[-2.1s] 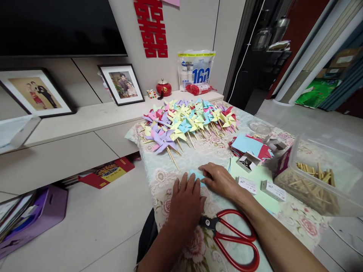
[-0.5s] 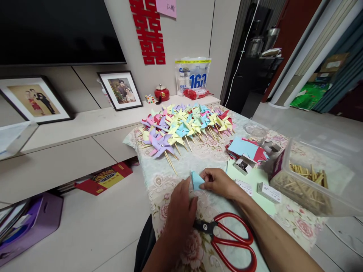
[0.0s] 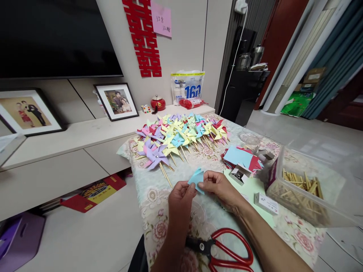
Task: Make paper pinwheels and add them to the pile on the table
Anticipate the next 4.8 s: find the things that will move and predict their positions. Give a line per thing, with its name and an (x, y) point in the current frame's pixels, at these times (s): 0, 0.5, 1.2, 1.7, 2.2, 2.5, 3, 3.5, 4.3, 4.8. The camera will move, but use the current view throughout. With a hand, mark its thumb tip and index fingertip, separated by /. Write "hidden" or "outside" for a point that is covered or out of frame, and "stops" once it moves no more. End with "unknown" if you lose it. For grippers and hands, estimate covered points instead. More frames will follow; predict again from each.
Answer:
light blue paper square: (197, 180) (199, 188) (198, 188) (198, 190) (198, 190) (199, 186) (196, 192) (199, 187) (199, 192) (195, 187)
left hand: (196, 183)/(193, 187) (194, 185)/(195, 192) (194, 185)/(195, 193) (194, 186)/(195, 194) (194, 185)/(195, 193) (197, 187)/(196, 192) (192, 185)/(193, 193) (198, 187)/(197, 192) (195, 185)/(195, 193) (189, 183)/(192, 188)
right hand: (197, 185)/(201, 184) (202, 184)/(200, 179) (202, 181)/(205, 183) (200, 181)/(200, 174) (200, 179)/(203, 184) (203, 173)/(207, 181) (199, 178)/(204, 187) (204, 173)/(208, 181) (201, 177)/(206, 184) (202, 186)/(200, 180)

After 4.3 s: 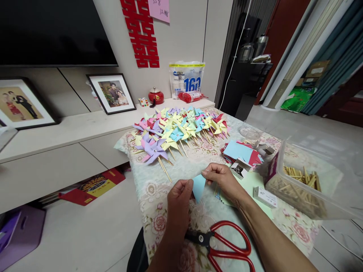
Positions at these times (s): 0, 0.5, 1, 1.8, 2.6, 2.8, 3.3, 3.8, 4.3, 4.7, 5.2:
light blue paper square: (199, 186) (194, 181) (196, 182) (200, 178) (199, 179) (198, 181) (197, 182) (195, 180) (196, 183) (187, 227) (184, 238)
left hand: (194, 180)/(194, 187) (188, 177)/(192, 182) (192, 178)/(194, 183) (205, 189)/(191, 168) (200, 184)/(194, 170) (197, 182)/(194, 171) (196, 182)/(190, 169) (184, 176)/(192, 173) (190, 182)/(185, 174) (174, 208)/(186, 209) (184, 240)/(182, 232)
right hand: (201, 172)/(206, 178) (201, 180)/(199, 174) (201, 184)/(198, 175) (205, 179)/(200, 168) (204, 176)/(202, 155) (206, 176)/(195, 170) (204, 179)/(195, 178) (201, 187)/(196, 179) (202, 173)/(200, 163) (203, 236)/(184, 230) (219, 251)/(211, 240)

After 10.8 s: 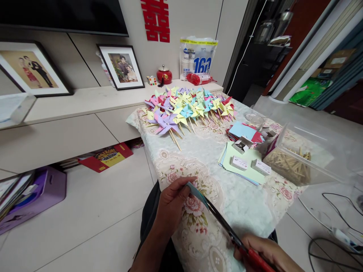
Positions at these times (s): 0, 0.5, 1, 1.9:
light blue paper square: (195, 191) (197, 193) (202, 190) (208, 214)
red-handled scissors: hidden hidden (250, 220) (227, 177)
left hand: (189, 187)/(191, 180) (192, 190)/(194, 182) (193, 188)/(194, 177) (204, 195)/(206, 187)

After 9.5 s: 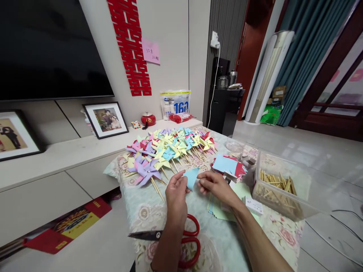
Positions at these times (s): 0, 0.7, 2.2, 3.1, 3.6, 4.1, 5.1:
light blue paper square: (192, 178) (201, 184) (201, 182) (199, 186) (195, 187) (199, 189) (205, 183)
left hand: (188, 175)/(184, 172) (198, 179)/(201, 180) (203, 188)/(198, 172) (199, 183)/(195, 178) (196, 181)/(195, 177) (201, 184)/(197, 180) (195, 181)/(199, 180)
right hand: (198, 183)/(197, 181) (204, 179)/(201, 174) (206, 181)/(204, 169) (205, 182)/(202, 171) (204, 181)/(203, 170) (203, 185)/(201, 174) (207, 176)/(210, 162)

